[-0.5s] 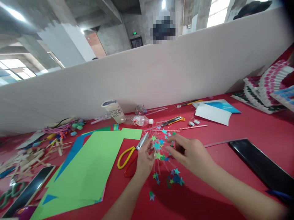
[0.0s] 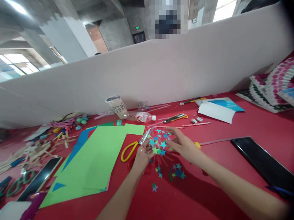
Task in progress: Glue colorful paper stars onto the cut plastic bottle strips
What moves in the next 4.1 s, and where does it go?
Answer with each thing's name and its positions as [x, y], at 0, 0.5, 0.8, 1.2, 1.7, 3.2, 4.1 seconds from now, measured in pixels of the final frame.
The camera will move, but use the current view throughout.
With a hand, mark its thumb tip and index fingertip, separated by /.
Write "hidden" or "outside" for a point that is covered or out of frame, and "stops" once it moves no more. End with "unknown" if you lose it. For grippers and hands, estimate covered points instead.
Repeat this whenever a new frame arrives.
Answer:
left hand: [157, 150]/[155, 143] [154, 155]/[151, 139] [151, 156]/[148, 138] [146, 160]/[144, 140] [145, 165]/[145, 166] [160, 176]/[160, 177] [169, 180]/[177, 178]
right hand: [168, 140]/[166, 130] [167, 139]/[164, 135] [167, 138]/[162, 134] [169, 139]/[163, 137] [183, 173]/[181, 174] [185, 176]/[184, 177] [188, 178]/[185, 181]

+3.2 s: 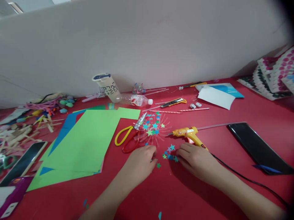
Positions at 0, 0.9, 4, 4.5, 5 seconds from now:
light blue paper star: hidden hidden [162, 144] [165, 145] [143, 133]
left hand: [155, 159]/[155, 160] [164, 163]/[172, 160] [164, 145]/[163, 153] [161, 146]/[161, 150] [141, 134]/[141, 139]

